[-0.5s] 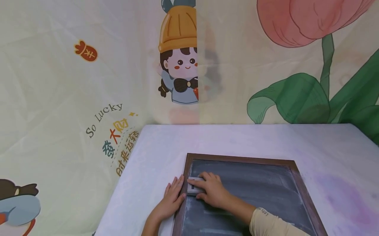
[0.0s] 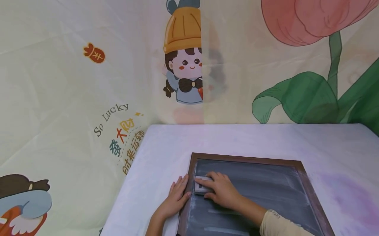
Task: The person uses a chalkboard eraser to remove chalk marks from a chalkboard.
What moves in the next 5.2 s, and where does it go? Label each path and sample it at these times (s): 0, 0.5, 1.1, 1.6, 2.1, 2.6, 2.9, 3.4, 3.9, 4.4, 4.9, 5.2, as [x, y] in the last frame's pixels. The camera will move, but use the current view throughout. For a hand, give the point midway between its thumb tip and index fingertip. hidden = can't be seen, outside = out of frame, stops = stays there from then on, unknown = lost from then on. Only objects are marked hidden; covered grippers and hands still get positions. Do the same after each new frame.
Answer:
gray rectangular chalkboard eraser: [206, 186] [217, 186] [241, 184] [262, 183] [283, 185] [289, 195] [295, 216] [294, 221] [275, 214] [249, 209] [229, 204] [213, 203]
right hand: [198, 189] [210, 188] [234, 187] [254, 185] [276, 187] [282, 198] [287, 219] [284, 222] [266, 217] [239, 213] [218, 208] [203, 207]

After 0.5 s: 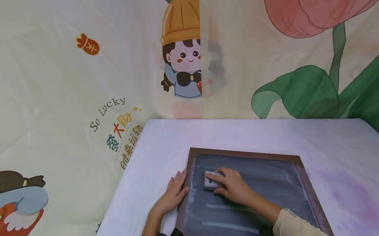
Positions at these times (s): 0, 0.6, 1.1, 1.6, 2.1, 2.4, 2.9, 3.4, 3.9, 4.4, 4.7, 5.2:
gray rectangular chalkboard eraser: [216, 182] [240, 180] [261, 179] [282, 181] [287, 190] [293, 212] [292, 216] [273, 209] [247, 205] [227, 200] [211, 199] [196, 198]
right hand: [208, 184] [232, 183] [253, 181] [275, 183] [280, 194] [285, 214] [282, 218] [264, 212] [238, 208] [216, 204] [201, 203] [187, 199]

